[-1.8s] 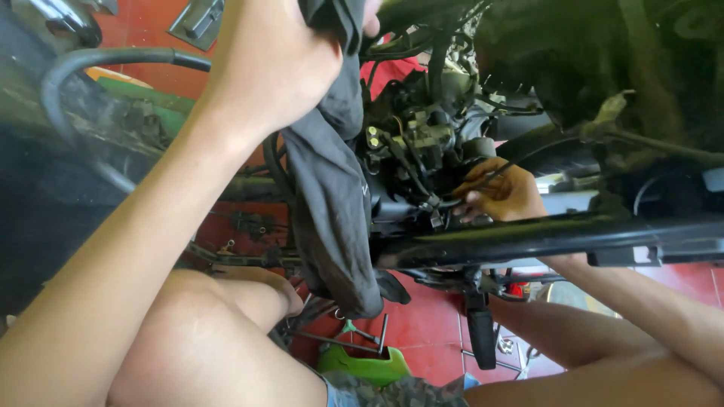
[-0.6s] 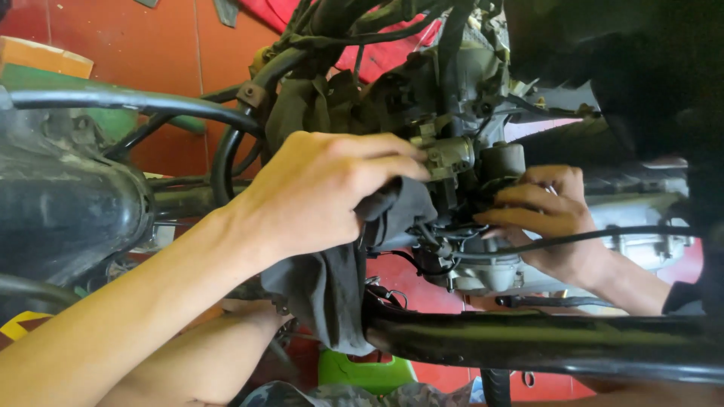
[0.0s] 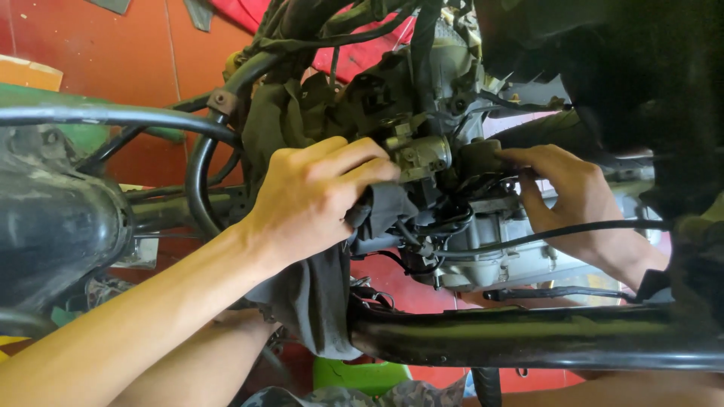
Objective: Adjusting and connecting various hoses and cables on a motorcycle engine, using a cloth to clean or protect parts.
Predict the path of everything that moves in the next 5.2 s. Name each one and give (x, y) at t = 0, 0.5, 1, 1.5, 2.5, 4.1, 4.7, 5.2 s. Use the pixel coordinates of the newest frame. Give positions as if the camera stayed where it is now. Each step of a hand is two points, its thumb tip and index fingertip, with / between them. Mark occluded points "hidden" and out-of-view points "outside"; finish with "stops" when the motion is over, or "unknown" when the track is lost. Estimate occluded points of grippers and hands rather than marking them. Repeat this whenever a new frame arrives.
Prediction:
dark grey cloth: (311, 277) (319, 271) (326, 268) (317, 272) (259, 350) (248, 399) (301, 338) (305, 242)
grey rubber hose: (68, 114) (68, 114) (68, 114) (68, 114) (68, 114) hidden (267, 61) outside
left hand: (349, 177)/(385, 173) (361, 172)/(389, 169) (380, 176)/(391, 169) (366, 183)/(385, 171) (290, 210)/(305, 175) unknown
right hand: (529, 185)/(502, 151) (544, 158)/(517, 130) (523, 169)/(500, 156) (473, 161)/(463, 124) (463, 201)/(460, 124) (378, 270)/(359, 240) (429, 239)/(415, 186) (324, 109)/(317, 52)

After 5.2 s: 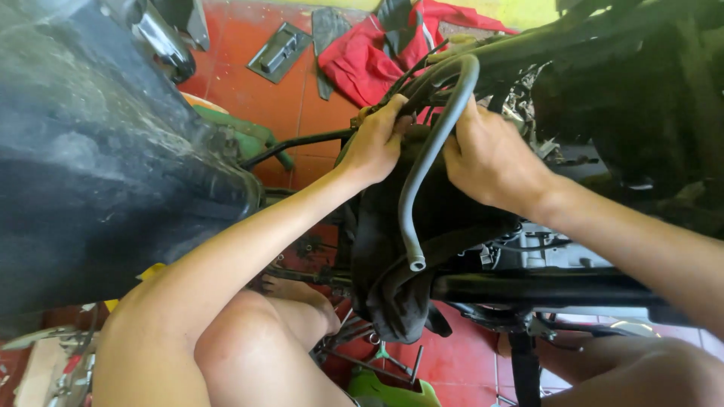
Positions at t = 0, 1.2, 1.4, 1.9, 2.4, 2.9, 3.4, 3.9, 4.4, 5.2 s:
dark grey cloth: (413, 226) (408, 217) (417, 211) (455, 173) (479, 186) (487, 208) (490, 215) (466, 250) (458, 292) (490, 309)
grey rubber hose: (464, 85) (302, 109) (362, 91) (486, 277) (499, 303) (492, 316) (486, 312) (501, 285) (500, 258) (483, 206)
left hand: (405, 118)/(411, 115) (390, 109)/(397, 81) (398, 119)/(409, 107) (436, 205)/(445, 186) (463, 255)/(466, 199) (462, 251)/(467, 221) (464, 247)/(468, 218) (476, 235)/(472, 208) (521, 263)/(539, 249) (529, 212)/(499, 219)
right hand: (452, 140)/(457, 107) (426, 123)/(408, 84) (470, 122)/(466, 101) (519, 232)/(484, 208) (519, 250)/(485, 231) (532, 298)/(492, 264) (539, 320)/(495, 287) (533, 250)/(508, 239) (595, 234)/(610, 198) (583, 264)/(592, 234)

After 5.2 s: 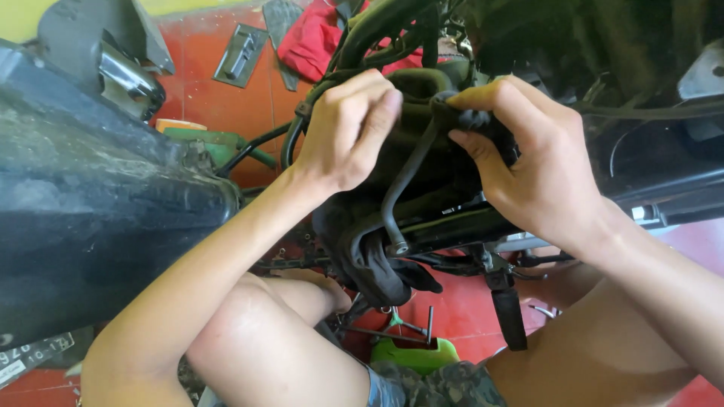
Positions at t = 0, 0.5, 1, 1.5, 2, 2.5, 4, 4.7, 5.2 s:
dark grey cloth: (402, 203) (372, 240) (359, 250) (359, 260) (370, 270) (366, 279) (361, 280) (371, 263) (425, 189)
grey rubber hose: (430, 136) (422, 132) (427, 106) (434, 122) (439, 125) (428, 117) (416, 107) (469, 78) (476, 85)
left hand: (398, 102)/(390, 123) (421, 94)/(422, 139) (413, 88)/(414, 141) (437, 104)/(440, 152) (446, 108)/(433, 153) (435, 86)/(431, 143) (420, 61)/(422, 122) (453, 120)/(473, 147) (410, 183)/(404, 182)
right hand: (470, 139)/(459, 106) (459, 155)/(439, 131) (439, 195)/(406, 177) (443, 190)/(412, 170) (457, 193)/(428, 180) (440, 197)/(411, 197) (436, 256)/(426, 228) (478, 180)/(489, 143) (481, 140)/(482, 117)

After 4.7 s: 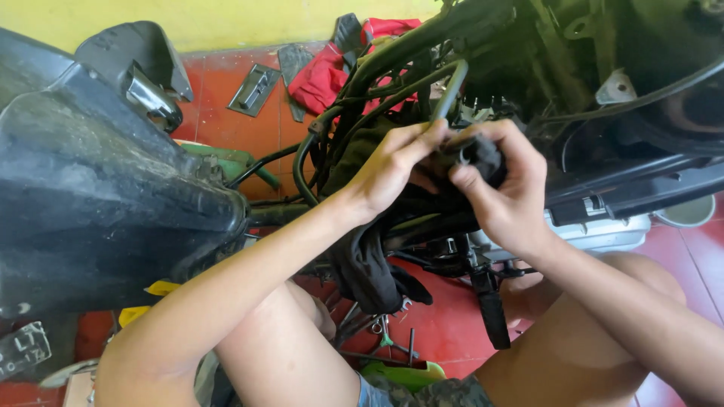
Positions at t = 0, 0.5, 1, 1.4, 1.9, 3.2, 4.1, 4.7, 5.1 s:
dark grey cloth: (373, 232) (418, 179) (362, 155) (357, 154) (372, 153) (363, 155) (361, 164) (363, 157) (368, 159)
grey rubber hose: (452, 90) (459, 99) (449, 113) (448, 113) (438, 130) (420, 131) (416, 135) stops
left hand: (440, 120)/(457, 146) (407, 177)/(401, 178) (379, 200)/(377, 192) (388, 212)/(386, 211) (371, 234)/(358, 233) (440, 183)/(422, 182) (440, 188)/(416, 189) (438, 183)/(416, 184) (431, 183)/(413, 181)
right hand: (458, 162)/(467, 137) (463, 139)/(463, 121) (433, 185)/(408, 159) (438, 190)/(405, 165) (459, 136)/(449, 111) (443, 135)/(425, 125) (442, 136)/(420, 129) (459, 144)/(440, 141) (445, 144)/(431, 130)

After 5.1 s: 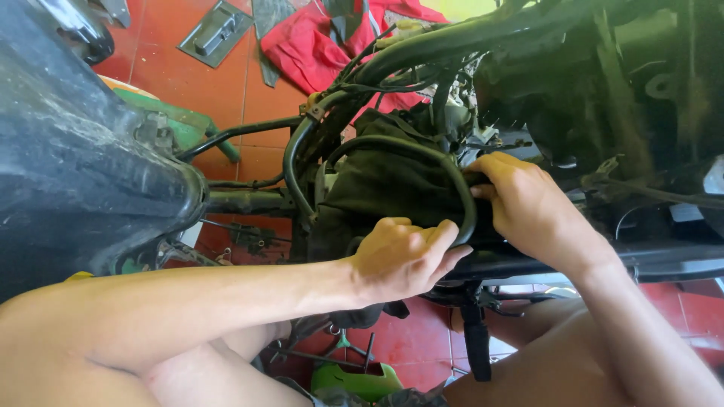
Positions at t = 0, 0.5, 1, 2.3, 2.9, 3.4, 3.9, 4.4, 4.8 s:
dark grey cloth: (385, 192) (380, 187) (432, 182) (419, 336) (426, 349) (424, 355) (424, 361) (412, 352) (397, 344)
grey rubber hose: (462, 187) (456, 176) (481, 167) (469, 207) (472, 204) (479, 205) (478, 203) (478, 208) (472, 211)
left hand: (464, 245)/(442, 238) (454, 225)/(442, 213) (477, 222)/(454, 215) (485, 151)/(474, 197) (482, 151)/(473, 204) (499, 146)/(483, 208) (499, 147)/(481, 208) (503, 152)/(483, 213) (496, 158)/(476, 210)
right hand: (484, 196)/(470, 175) (486, 217)/(465, 191) (493, 195)/(494, 177) (495, 294)/(468, 269) (484, 275)/(475, 258) (480, 275)/(461, 280) (478, 280)/(458, 278) (479, 278)/(458, 278) (465, 318)/(435, 311)

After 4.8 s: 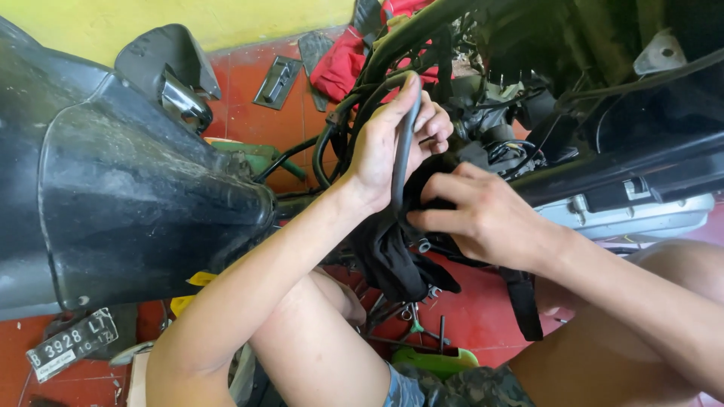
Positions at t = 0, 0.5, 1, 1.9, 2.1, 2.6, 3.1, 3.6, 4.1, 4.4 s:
dark grey cloth: (390, 249) (390, 247) (392, 245) (407, 247) (409, 244) (407, 245) (405, 245) (372, 132) (371, 122) (376, 114)
grey rubber hose: (407, 124) (418, 131) (413, 127) (435, 127) (443, 132) (439, 134) (435, 129) (430, 118) (424, 109) (432, 105)
left hand: (408, 78)/(413, 124) (422, 87)/(426, 132) (421, 83)/(424, 130) (443, 83)/(491, 96) (449, 96)/(487, 102) (444, 101)/(480, 110) (429, 102)/(450, 118) (436, 121)/(442, 152) (437, 146)/(435, 150) (439, 145)/(431, 153)
right hand: (445, 222)/(414, 217) (452, 234)/(423, 236) (445, 209)/(418, 214) (460, 174)/(435, 173) (461, 184)/(436, 183) (475, 156)/(457, 150) (453, 171)/(443, 173) (453, 109)/(443, 98) (461, 116)/(437, 100) (472, 119)/(444, 97)

